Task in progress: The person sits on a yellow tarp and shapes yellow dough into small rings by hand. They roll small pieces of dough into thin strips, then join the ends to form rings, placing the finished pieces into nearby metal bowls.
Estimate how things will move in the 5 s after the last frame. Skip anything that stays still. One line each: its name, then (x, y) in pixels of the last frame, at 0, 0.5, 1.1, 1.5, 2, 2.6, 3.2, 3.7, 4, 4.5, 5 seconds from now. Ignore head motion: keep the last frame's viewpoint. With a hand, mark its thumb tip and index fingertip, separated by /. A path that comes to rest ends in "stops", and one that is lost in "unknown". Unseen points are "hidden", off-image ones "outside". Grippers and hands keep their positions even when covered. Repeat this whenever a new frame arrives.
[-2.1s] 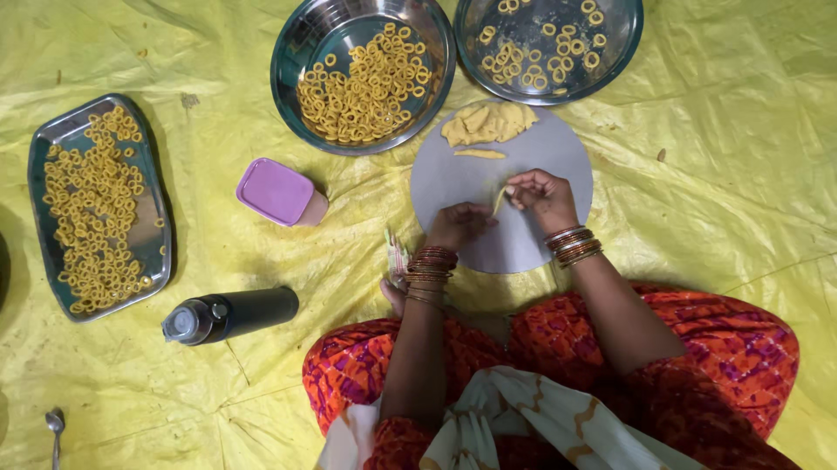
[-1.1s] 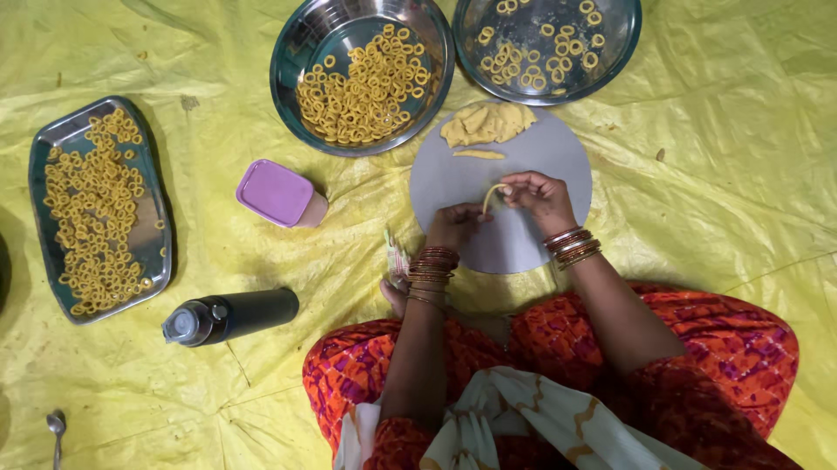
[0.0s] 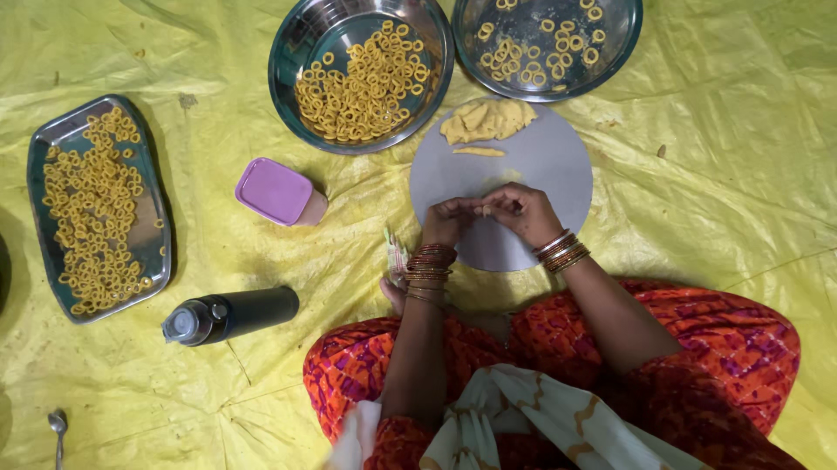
small yellow dough strip shaped into a ring: (480, 209) (501, 195) (478, 211) (478, 207) (498, 219) (511, 212) (502, 215) (492, 202) stops
left hand: (473, 213)/(480, 201) (471, 213)/(475, 190) (480, 217)/(476, 195) (478, 207)/(482, 190) (466, 207)/(460, 192) (476, 216)/(478, 197) (482, 220)/(485, 204) (477, 204)/(483, 198) stops
right hand: (490, 213)/(486, 201) (508, 196)/(503, 187) (493, 212)/(484, 213) (499, 213)/(486, 208) (508, 214)/(503, 213) (525, 212)/(522, 207) (515, 216)/(516, 210) (504, 199)/(499, 197) (505, 196)/(498, 185) (493, 209)/(490, 199) (502, 199)/(494, 190)

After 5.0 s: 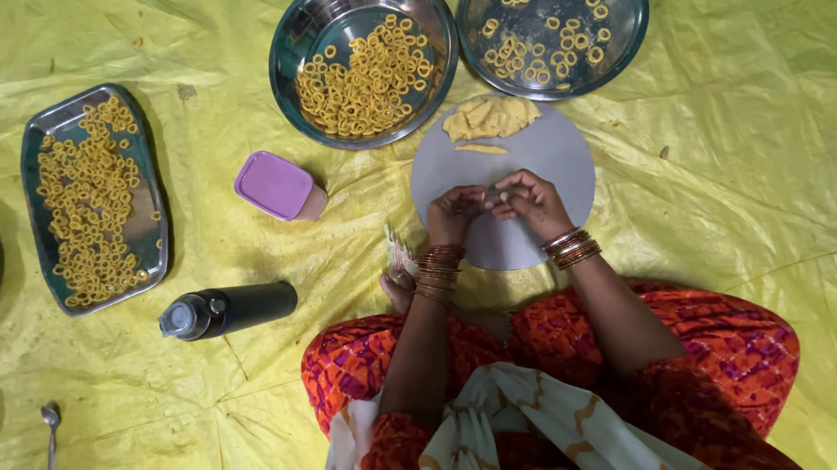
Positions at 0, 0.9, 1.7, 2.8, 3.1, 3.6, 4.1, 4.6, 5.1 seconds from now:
small yellow dough strip shaped into a ring: (490, 195) (489, 204) (489, 208) (526, 167) hidden hidden hidden hidden hidden
yellow dough strip: (481, 149) (481, 149) (481, 149) (481, 149) (481, 149) (509, 185) (523, 171) (524, 166) (520, 164)
left hand: (483, 205)/(481, 192) (483, 203)/(479, 181) (484, 209)/(483, 185) (465, 187)/(463, 177) (463, 187)/(462, 174) (458, 186)/(455, 174) (489, 254)/(454, 177) (495, 269)/(458, 178) (507, 262)/(457, 184)
right hand: (507, 195)/(498, 187) (501, 197)/(490, 196) (500, 204)/(494, 199) (535, 154)/(525, 154) (533, 117)/(527, 115) (532, 196)/(531, 189) (500, 180)/(527, 142) (492, 177)/(526, 142) (487, 174)/(526, 135)

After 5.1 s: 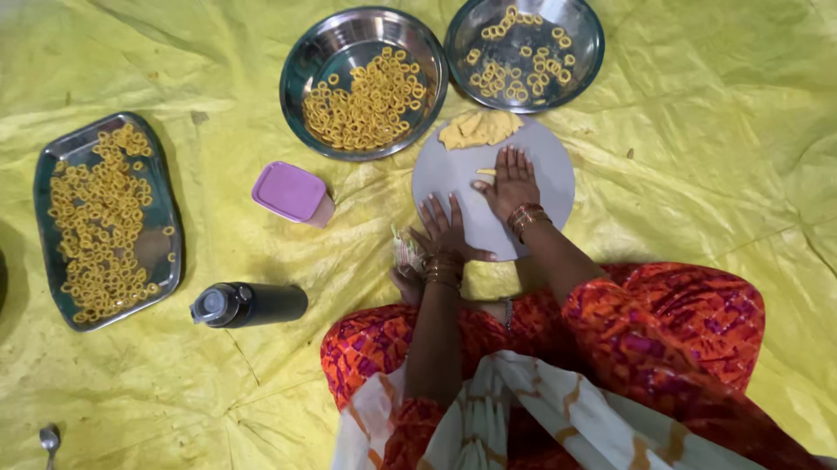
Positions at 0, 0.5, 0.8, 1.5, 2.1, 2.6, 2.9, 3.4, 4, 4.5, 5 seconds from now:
yellow dough strip: (502, 172) (498, 201) (504, 184) (500, 188) (499, 181) (499, 177) (494, 192) (496, 192) (493, 192) (492, 204) (493, 204)
left hand: (498, 258)/(449, 192) (494, 267)/(451, 194) (492, 270)/(454, 193) (494, 259)/(447, 196) (496, 256)/(449, 197) (498, 255)/(449, 197) (488, 254)/(448, 196) (494, 253)/(446, 197) (493, 260)/(446, 198) (485, 243)/(443, 194) (482, 242)/(444, 197)
right hand: (475, 181)/(505, 149) (486, 230)/(514, 198) (483, 216)/(514, 176) (484, 223)/(510, 183) (473, 197)/(483, 167) (468, 190)/(482, 160) (470, 220)/(477, 193) (462, 213)/(461, 183) (467, 217)/(465, 186) (476, 233)/(472, 204) (468, 229)/(477, 197)

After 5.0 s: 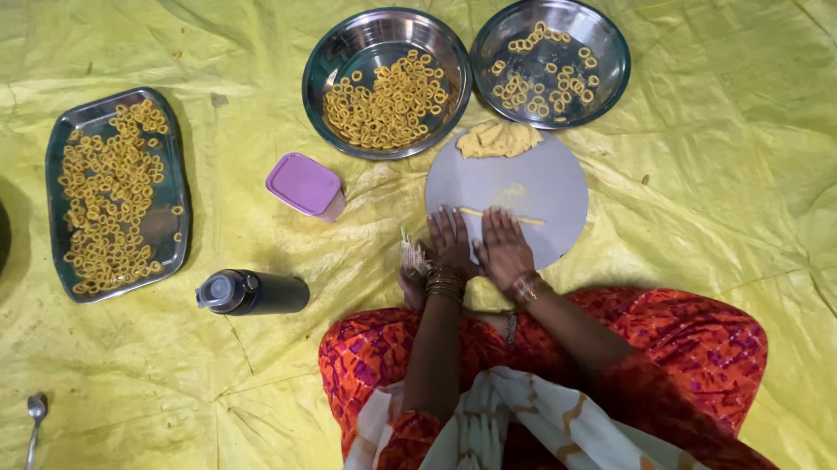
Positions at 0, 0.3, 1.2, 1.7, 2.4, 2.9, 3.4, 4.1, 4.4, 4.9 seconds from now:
yellow dough strip: (502, 217) (503, 200) (493, 219) (486, 221) (486, 218) (488, 220) (489, 228) (501, 209) (497, 234) (500, 231)
short yellow dough strip: hidden hidden hidden (524, 217) (520, 168) stops
left hand: (487, 253)/(454, 204) (494, 277)/(453, 211) (493, 224)/(498, 221) (481, 210)/(482, 210) (481, 217)/(479, 215) (460, 227)/(463, 203) (453, 243)/(446, 209) (456, 234)/(447, 220) (452, 241)/(447, 226) (448, 233)/(441, 214)
right hand: (474, 238)/(487, 208) (475, 207)/(498, 180) (506, 225)/(506, 218) (538, 209)/(530, 204) (509, 215)/(508, 182) (507, 222)/(501, 206) (491, 232)/(486, 221) (473, 218)/(502, 180) (470, 268)/(491, 224) (474, 260)/(508, 220)

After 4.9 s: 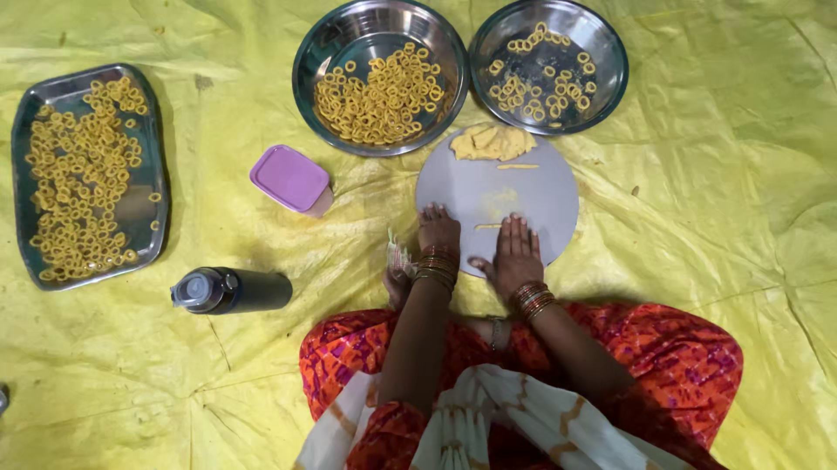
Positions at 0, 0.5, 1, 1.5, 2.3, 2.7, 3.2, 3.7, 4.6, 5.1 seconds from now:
yellow dough strip: (500, 226) (513, 229) (519, 223) (524, 211) (532, 192) (537, 194) (526, 194) (520, 199) (501, 197) (504, 212)
left hand: (446, 225)/(439, 205) (445, 223)/(438, 203) (448, 226)/(440, 201) (448, 231)/(441, 200) (454, 234)/(443, 210) (453, 227)/(446, 214) (451, 232)/(445, 224) (448, 228)/(439, 217) stops
right hand: (473, 253)/(508, 215) (480, 266)/(516, 225) (491, 260)/(517, 212) (498, 265)/(519, 213) (521, 227)/(546, 181) (526, 212)/(555, 171) (509, 224)/(536, 181) (499, 234)/(525, 191) (470, 206)/(498, 171) (465, 216)/(473, 185)

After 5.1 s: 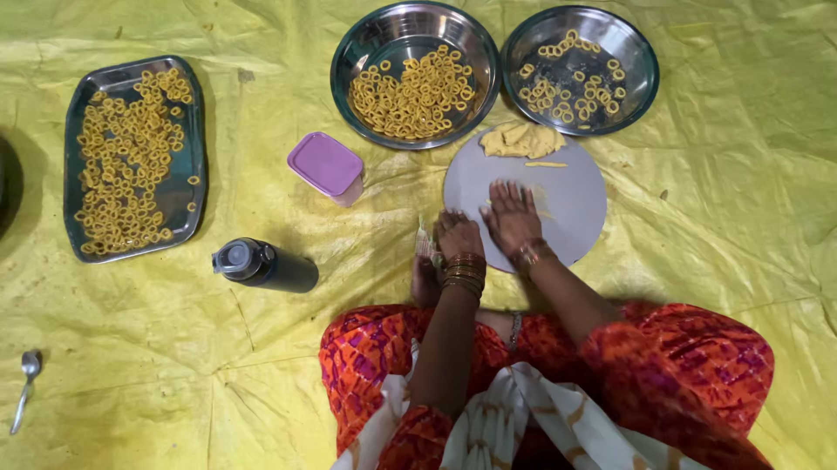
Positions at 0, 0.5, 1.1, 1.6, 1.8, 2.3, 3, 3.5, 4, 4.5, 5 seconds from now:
yellow dough strip: (523, 211) (524, 200) (527, 195) (530, 192) (525, 209) stops
right hand: (485, 214)/(494, 184) (485, 195)/(494, 167) (481, 196)/(491, 165) (480, 187)/(495, 158) (482, 232)/(497, 198) (486, 235)/(509, 198) (485, 234)/(515, 193) (504, 231)/(531, 187) (519, 249)/(543, 208) (525, 249)/(549, 204) (525, 245)/(548, 202)

